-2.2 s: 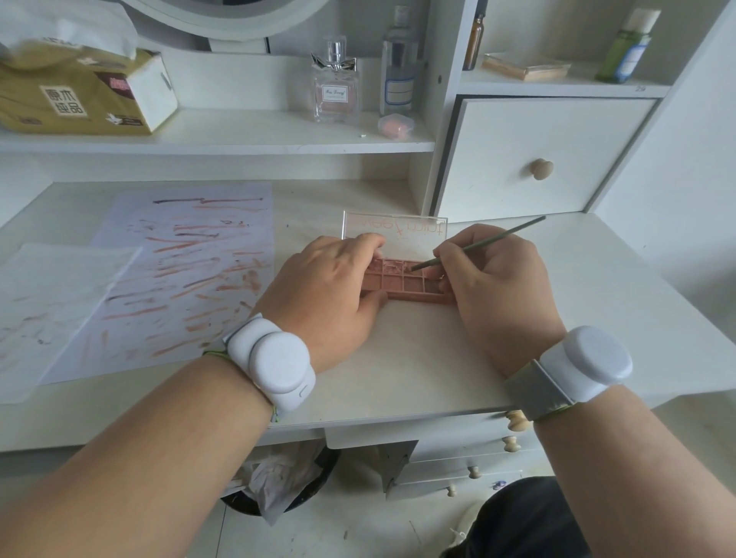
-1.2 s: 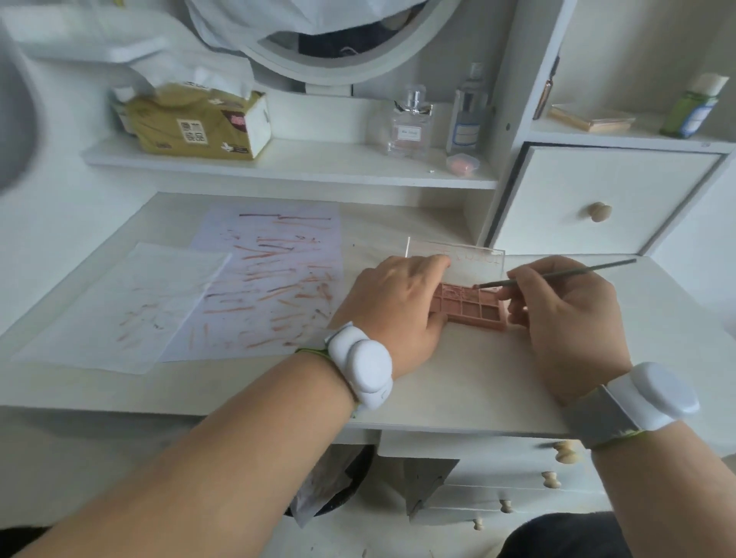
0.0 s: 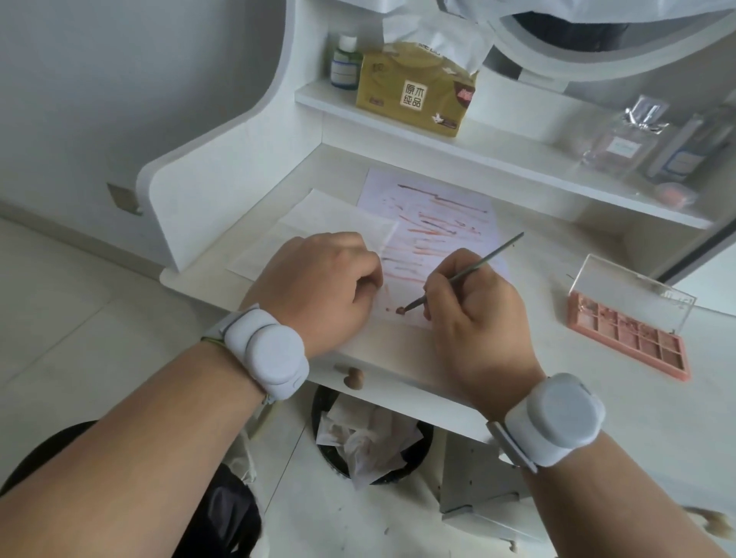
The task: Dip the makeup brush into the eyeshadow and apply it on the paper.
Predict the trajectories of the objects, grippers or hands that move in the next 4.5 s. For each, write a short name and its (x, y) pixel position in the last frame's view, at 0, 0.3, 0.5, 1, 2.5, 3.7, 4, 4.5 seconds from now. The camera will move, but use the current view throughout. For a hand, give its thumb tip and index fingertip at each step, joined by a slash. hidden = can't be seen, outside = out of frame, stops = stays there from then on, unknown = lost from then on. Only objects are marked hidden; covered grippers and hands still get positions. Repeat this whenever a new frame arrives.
thin dark makeup brush: (461, 273) (460, 271) (462, 271) (458, 272) (476, 272) (479, 272) (486, 224) (353, 217)
left hand: (364, 279)/(376, 288) (365, 277)/(376, 286) (365, 278)/(376, 287) (364, 277)/(376, 285) (352, 289)/(384, 302) (350, 288)/(383, 302) (303, 233)/(339, 227) (269, 241)/(299, 234)
right hand: (438, 278)/(432, 298) (434, 271)/(432, 293) (432, 269)/(429, 291) (432, 273)/(428, 293) (456, 274)/(447, 292) (460, 276)/(453, 296) (456, 227)/(444, 248) (336, 223)/(333, 242)

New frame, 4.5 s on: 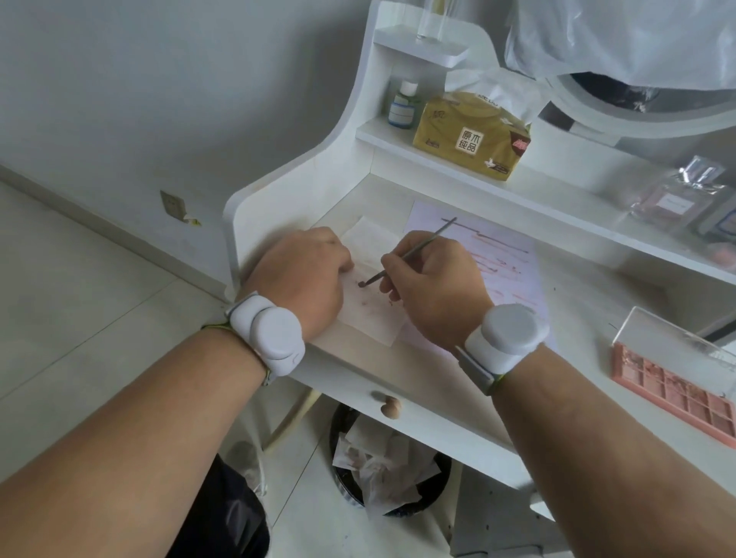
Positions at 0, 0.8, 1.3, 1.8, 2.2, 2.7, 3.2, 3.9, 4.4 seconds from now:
thin dark makeup brush: (408, 252) (467, 283) outside outside outside outside outside outside (554, 330)
left hand: (324, 266)/(351, 261) (327, 263)/(350, 263) (413, 277)/(440, 261) (713, 426)/(707, 370) (688, 413)/(696, 367) (693, 417)/(701, 358) (695, 416)/(700, 355) (531, 294)/(554, 287) (445, 324)/(461, 332)
right hand: (391, 256)/(386, 273) (448, 286)/(445, 308) outside outside outside outside outside (698, 335)/(683, 352) (531, 320)/(526, 344)

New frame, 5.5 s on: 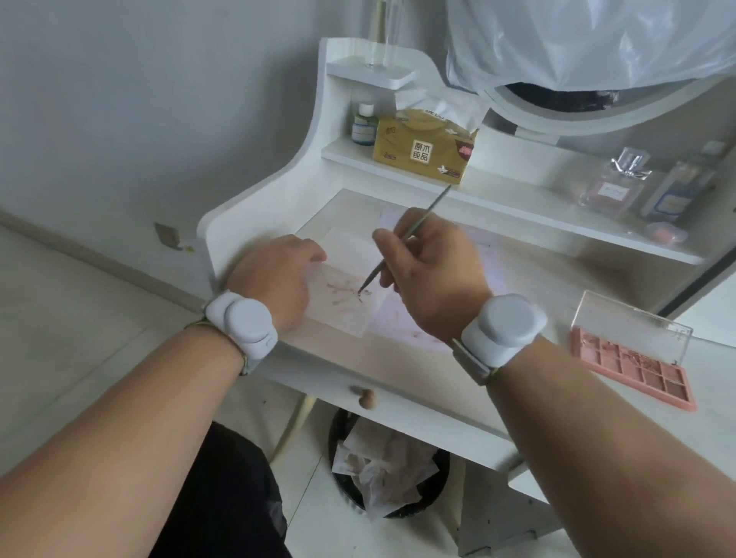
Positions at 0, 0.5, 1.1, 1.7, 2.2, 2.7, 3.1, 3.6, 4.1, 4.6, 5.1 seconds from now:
thin dark makeup brush: (405, 239) (382, 249) outside outside outside outside outside outside outside outside (462, 285)
left hand: (291, 269)/(323, 255) (303, 276)/(326, 271) (302, 280)/(330, 280) (599, 324)/(600, 312) (683, 402)/(665, 354) (688, 403)/(669, 351) (688, 403)/(669, 353) (693, 405)/(668, 352) (688, 403)/(668, 352) (575, 297)/(587, 274) (382, 298)/(394, 305)
right hand: (383, 229)/(392, 254) (362, 242)/(373, 265) (716, 291)/(700, 318) outside outside/(729, 352) outside/(727, 358) outside outside outside (730, 264)/(700, 291) (440, 274)/(440, 297)

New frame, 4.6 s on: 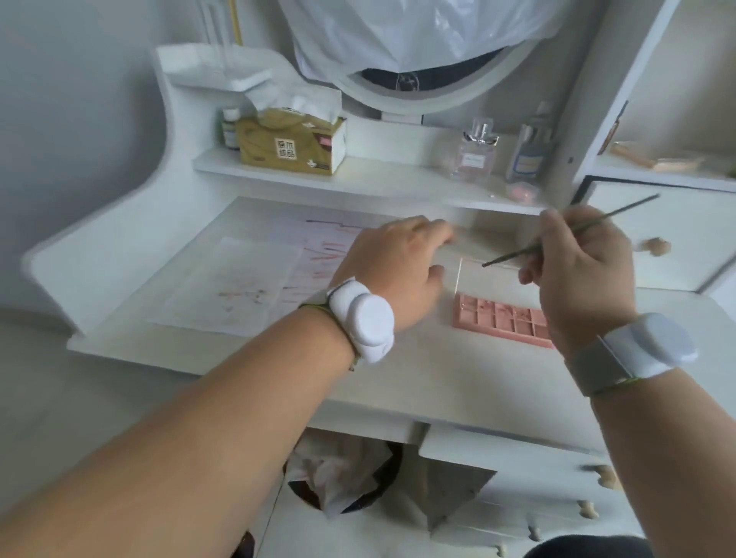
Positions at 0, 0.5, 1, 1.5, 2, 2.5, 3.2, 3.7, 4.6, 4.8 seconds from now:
thin dark makeup brush: (572, 230) (335, 275) (334, 263) (272, 213) (303, 220) (290, 217) (330, 216) (566, 272) (543, 306) (538, 305)
left hand: (435, 268)/(446, 244) (263, 302)/(282, 306) (271, 302)/(284, 308) (206, 273)/(224, 252) (212, 283)/(220, 278) (209, 281)/(215, 280) (213, 282)/(221, 277) (221, 271)/(234, 251) (471, 329)/(476, 285) (469, 328)/(474, 286)
right hand: (548, 216)/(533, 244) (314, 268)/(317, 290) (319, 264)/(334, 286) (256, 212)/(261, 234) (294, 221)/(300, 238) (277, 221)/(283, 235) (315, 220)/(316, 234) (531, 266)/(528, 275) (517, 294)/(514, 313) (511, 296)/(508, 312)

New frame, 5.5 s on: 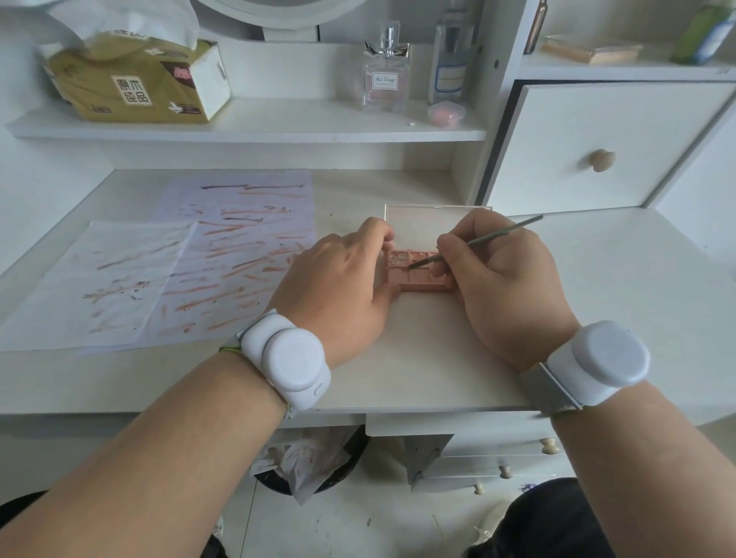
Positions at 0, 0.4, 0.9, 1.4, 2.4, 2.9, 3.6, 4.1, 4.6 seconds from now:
thin dark makeup brush: (475, 242) (463, 248) (414, 225) (440, 232) (243, 215) (250, 222) (257, 212) (211, 193) (77, 252)
left hand: (397, 282)/(389, 240) (399, 281)/(388, 241) (393, 277)/(378, 240) (397, 280)/(384, 243) (154, 296)/(180, 277) (164, 296)/(194, 280) (161, 299)/(194, 279) (23, 271)/(76, 238) (16, 305)/(66, 282)
right hand: (444, 237)/(443, 261) (433, 242)/(435, 271) (389, 224)/(417, 249) (410, 234)/(418, 266) (218, 215)/(229, 245) (234, 229)/(257, 250) (239, 221)/(248, 244) (192, 203)/(194, 229) (60, 261)/(81, 287)

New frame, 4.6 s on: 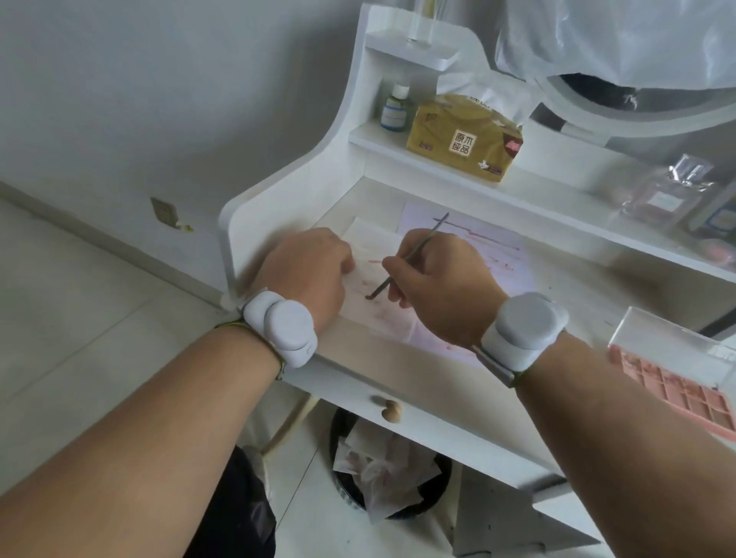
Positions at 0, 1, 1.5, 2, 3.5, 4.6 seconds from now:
thin dark makeup brush: (409, 255) (422, 271) (640, 314) outside outside (618, 261)
left hand: (323, 269)/(351, 262) (325, 267)/(351, 264) (322, 261)/(356, 255) (673, 405)/(677, 351) (653, 393)/(658, 352) (507, 308)/(490, 294)
right hand: (393, 256)/(398, 282) (405, 267)/(415, 289) (600, 299)/(602, 324) outside (719, 376)/(717, 400) (592, 253)/(588, 271)

